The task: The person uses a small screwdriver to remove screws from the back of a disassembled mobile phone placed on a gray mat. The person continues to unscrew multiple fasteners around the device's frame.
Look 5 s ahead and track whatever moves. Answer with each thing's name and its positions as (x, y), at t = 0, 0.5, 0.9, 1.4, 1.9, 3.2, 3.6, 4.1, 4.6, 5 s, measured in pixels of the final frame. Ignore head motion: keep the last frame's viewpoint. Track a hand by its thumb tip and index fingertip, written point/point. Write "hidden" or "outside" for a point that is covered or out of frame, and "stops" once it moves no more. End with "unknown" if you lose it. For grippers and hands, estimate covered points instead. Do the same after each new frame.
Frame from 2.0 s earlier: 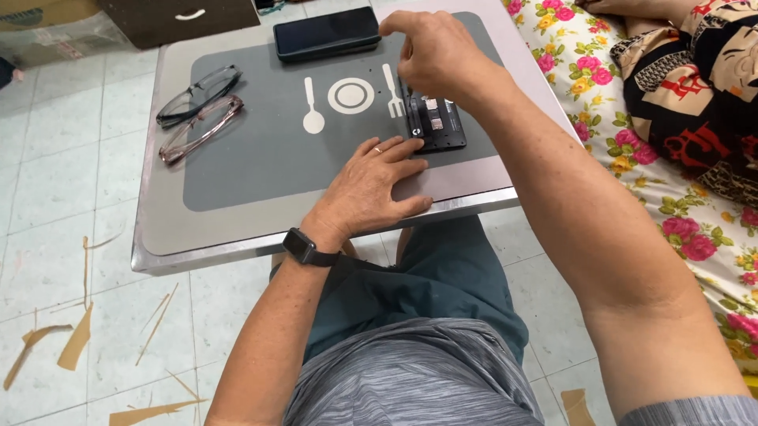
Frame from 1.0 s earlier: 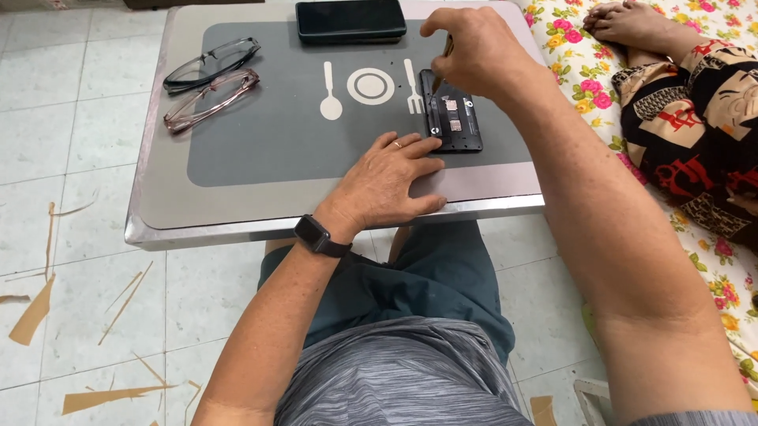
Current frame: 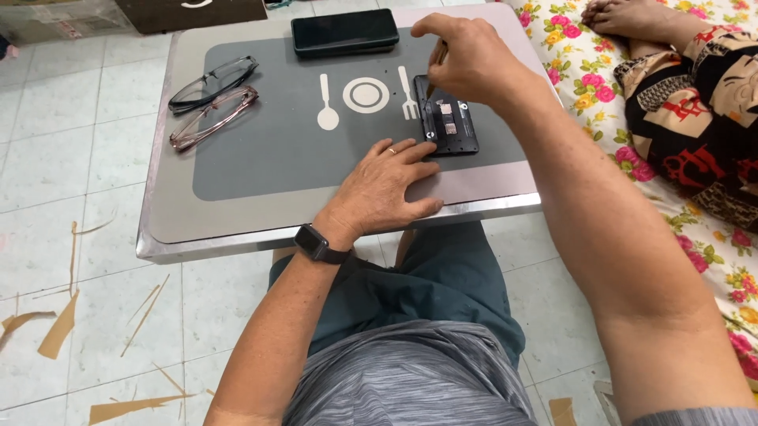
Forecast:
small brass screwdriver: (438, 64) (432, 75) (432, 78) (431, 81) (428, 75) (433, 70) (435, 66) (436, 68) (434, 71) (440, 56)
right hand: (440, 60)/(415, 35) (424, 58)/(421, 38) (434, 56)/(413, 28) (440, 73)/(411, 45) (425, 69)/(405, 41) (433, 62)/(413, 29) (431, 59)/(416, 36) (432, 68)/(415, 34) (429, 68)/(414, 39) (427, 54)/(438, 48)

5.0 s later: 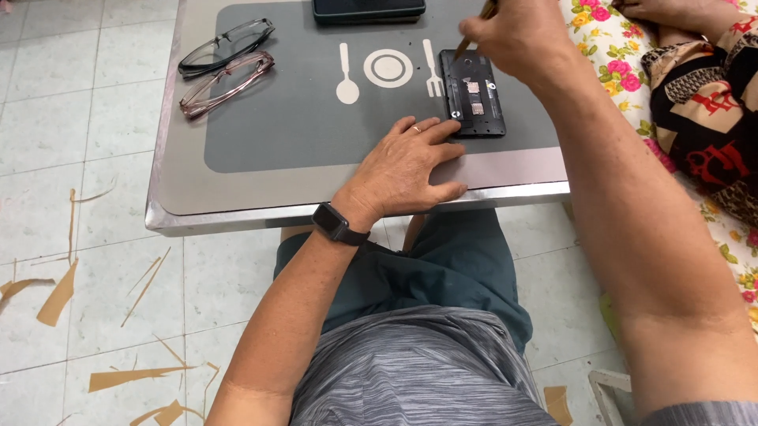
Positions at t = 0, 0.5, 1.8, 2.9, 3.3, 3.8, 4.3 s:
small brass screwdriver: (476, 26) (466, 51) (565, 124) (564, 130) (560, 119) (529, 95) (532, 93)
right hand: (463, 23)/(475, 17) (465, 36)/(474, 16) (567, 117)/(593, 84) (560, 125)/(586, 90) (550, 119)/(559, 78) (510, 89)/(509, 54) (522, 90)/(506, 52)

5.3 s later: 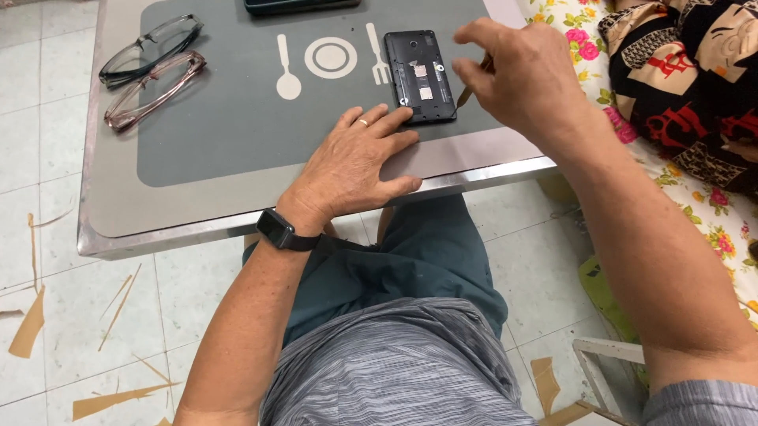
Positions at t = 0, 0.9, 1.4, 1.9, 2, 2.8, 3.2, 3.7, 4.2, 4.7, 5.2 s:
right hand: (460, 59)/(458, 37) (466, 70)/(440, 38) (463, 66)/(445, 32) (466, 57)/(455, 28) (476, 74)/(443, 31) (464, 56)/(463, 37) (468, 66)/(454, 31) (472, 52)/(481, 30) (476, 58)/(458, 35) (478, 60)/(456, 41) (463, 72)/(454, 32)

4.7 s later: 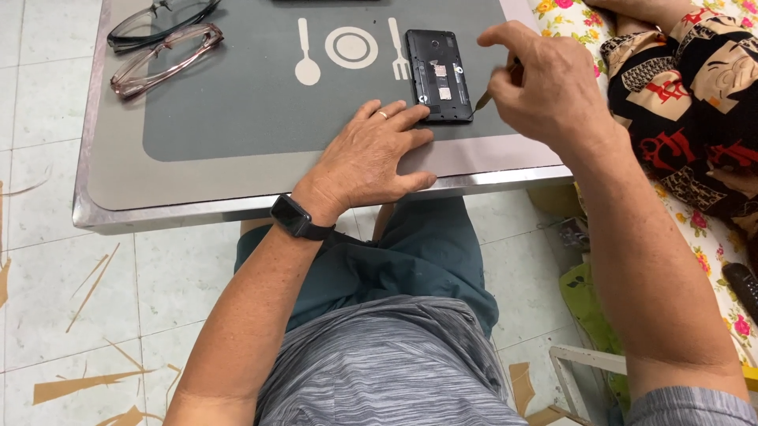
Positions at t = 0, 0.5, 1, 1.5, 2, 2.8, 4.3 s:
right hand: (504, 66)/(484, 45) (489, 76)/(486, 35) (497, 82)/(476, 40) (481, 72)/(486, 42) (496, 51)/(481, 57) (493, 79)/(464, 40) (497, 58)/(483, 47)

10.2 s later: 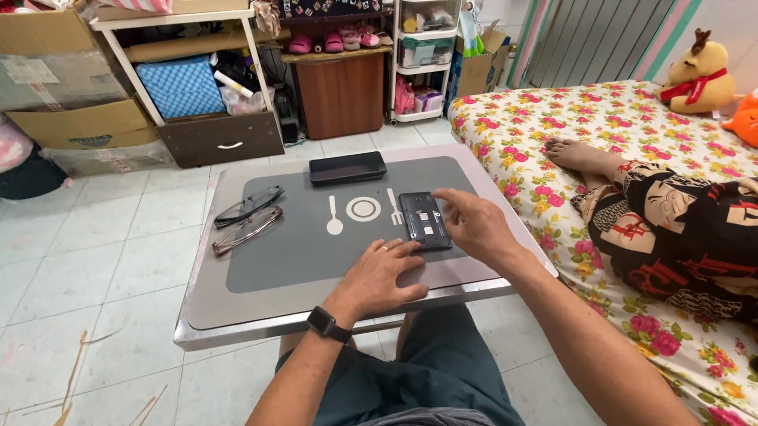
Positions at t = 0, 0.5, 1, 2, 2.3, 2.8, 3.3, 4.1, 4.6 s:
left hand: (431, 290)/(426, 264) (430, 289)/(424, 263) (427, 286)/(423, 262) (416, 300)/(421, 265) (415, 259)/(418, 235) (424, 254)/(430, 234) (424, 254)/(426, 233) (423, 245)/(432, 240) (438, 279)/(439, 258)
right hand: (449, 222)/(433, 193) (455, 219)/(440, 200) (453, 215)/(444, 197) (463, 212)/(446, 195) (460, 213)/(451, 194) (459, 222)/(453, 217) (454, 223)/(439, 221) (455, 218)/(436, 210) (454, 222)/(447, 208)

